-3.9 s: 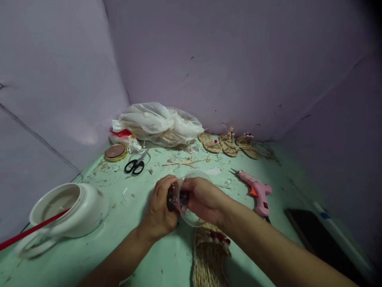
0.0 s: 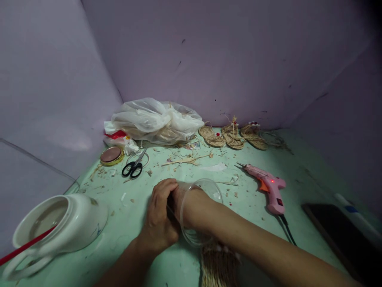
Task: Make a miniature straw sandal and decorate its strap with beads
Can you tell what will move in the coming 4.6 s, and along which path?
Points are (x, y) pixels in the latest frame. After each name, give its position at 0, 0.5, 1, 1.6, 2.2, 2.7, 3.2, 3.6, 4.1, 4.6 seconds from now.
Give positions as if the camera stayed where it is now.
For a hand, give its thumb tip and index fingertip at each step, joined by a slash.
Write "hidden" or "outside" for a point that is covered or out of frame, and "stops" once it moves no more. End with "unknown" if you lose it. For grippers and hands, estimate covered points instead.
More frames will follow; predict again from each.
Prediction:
clear plastic cup of beads: (192, 209) (192, 211) (187, 203) (149, 163) stops
left hand: (178, 211)/(176, 187) (181, 212)/(178, 188) (180, 205)/(171, 182) (168, 204)/(147, 187) (220, 196)/(219, 198) (209, 194)/(211, 191) (229, 205)/(223, 206) (226, 201)/(221, 200) (201, 189)/(202, 191) (177, 173)/(178, 173)

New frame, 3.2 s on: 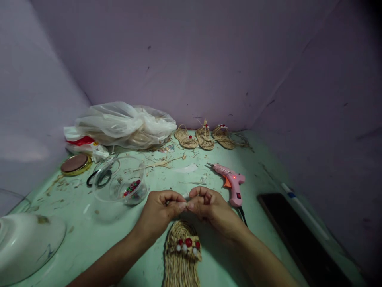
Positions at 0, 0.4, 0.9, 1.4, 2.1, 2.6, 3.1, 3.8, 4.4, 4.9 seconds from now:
thin straw strand: (164, 163) (164, 163) (164, 163) (164, 163) (163, 166) (183, 181) (181, 175) stops
left hand: (189, 205)/(186, 207) (186, 202)/(185, 202) (169, 192)/(171, 194) (147, 179)/(149, 178) (148, 178)/(152, 177) (171, 186)/(172, 187) (171, 199)/(174, 200) (157, 189)/(160, 190) (166, 209)/(169, 213) (169, 205)/(171, 208)
right hand: (186, 207)/(191, 197) (190, 205)/(187, 200) (203, 191)/(198, 190) (191, 171)/(188, 171) (175, 175)/(170, 175) (190, 188)/(191, 186) (246, 162)/(268, 148) (237, 167)/(243, 157) (221, 170)/(222, 165) (217, 172)/(217, 166)

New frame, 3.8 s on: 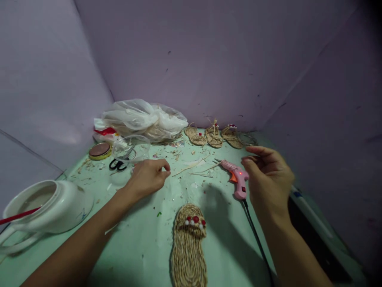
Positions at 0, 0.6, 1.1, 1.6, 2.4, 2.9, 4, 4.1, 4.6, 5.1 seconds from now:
pink hot glue gun: (237, 173) (237, 173) (237, 173) (237, 173) (237, 173) (237, 173) (239, 170) (245, 172) (254, 220) (250, 224)
left hand: (170, 175)/(171, 176) (176, 193)/(178, 197) (179, 191)/(180, 194) (182, 189)/(183, 194) (193, 175)/(186, 185) (196, 182)/(193, 185) (187, 179)/(183, 181) stops
right hand: (244, 158)/(249, 149) (229, 160)/(230, 156) (225, 162)/(225, 158) (223, 164)/(221, 160) (194, 183)/(190, 181) (192, 184)/(192, 182) (237, 184)/(237, 183) (238, 191)/(239, 189) (260, 238)/(243, 241) (257, 240)/(244, 241)

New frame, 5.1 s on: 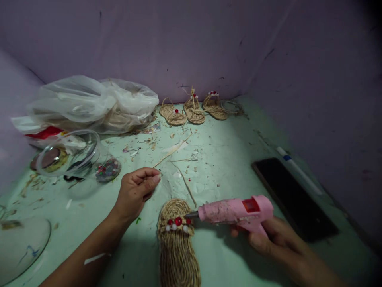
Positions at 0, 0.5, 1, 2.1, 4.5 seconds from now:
pink hot glue gun: (241, 212) (237, 214) (238, 214) (236, 213) (221, 158)
left hand: (162, 178)/(159, 177) (162, 177)/(159, 177) (162, 177)/(159, 177) (162, 177)/(159, 177) (148, 184)/(149, 187)
right hand: (250, 232)/(235, 231) (245, 232)/(228, 221) (245, 233)/(230, 222) (244, 233)/(231, 222) (203, 228)/(202, 207)

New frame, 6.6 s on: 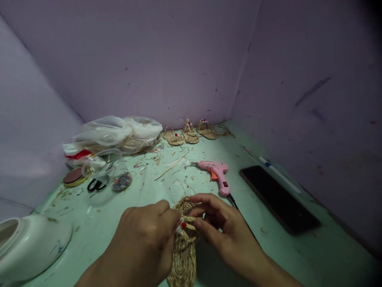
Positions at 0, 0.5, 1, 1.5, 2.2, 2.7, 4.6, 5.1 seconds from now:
straw sandal with red and white beads: (184, 246) (185, 246) (185, 246) (182, 239) (182, 235) (185, 230) stops
left hand: (169, 222)/(179, 229) (172, 226)/(181, 231) (177, 220)/(181, 230) (170, 203)/(176, 199) (175, 206)/(177, 205) (159, 183)/(162, 179) (170, 186)/(175, 198) (170, 185)/(175, 196)
right hand: (192, 219)/(186, 202) (192, 220)/(186, 203) (192, 220)/(186, 203) (194, 209)/(192, 196) (194, 197)/(193, 185) (221, 179)/(220, 173) unknown

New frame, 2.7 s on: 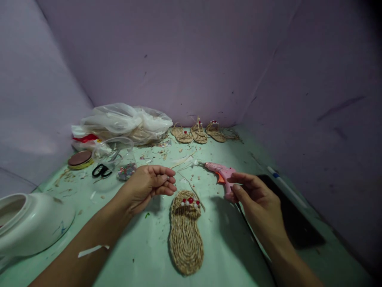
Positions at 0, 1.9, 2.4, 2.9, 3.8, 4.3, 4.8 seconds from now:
pink hot glue gun: (224, 173) hidden hidden (240, 188) (231, 174) stops
left hand: (169, 178)/(174, 175) (178, 182)/(181, 195) (179, 181)/(182, 193) (179, 179)/(181, 188) (170, 185)/(170, 180) stops

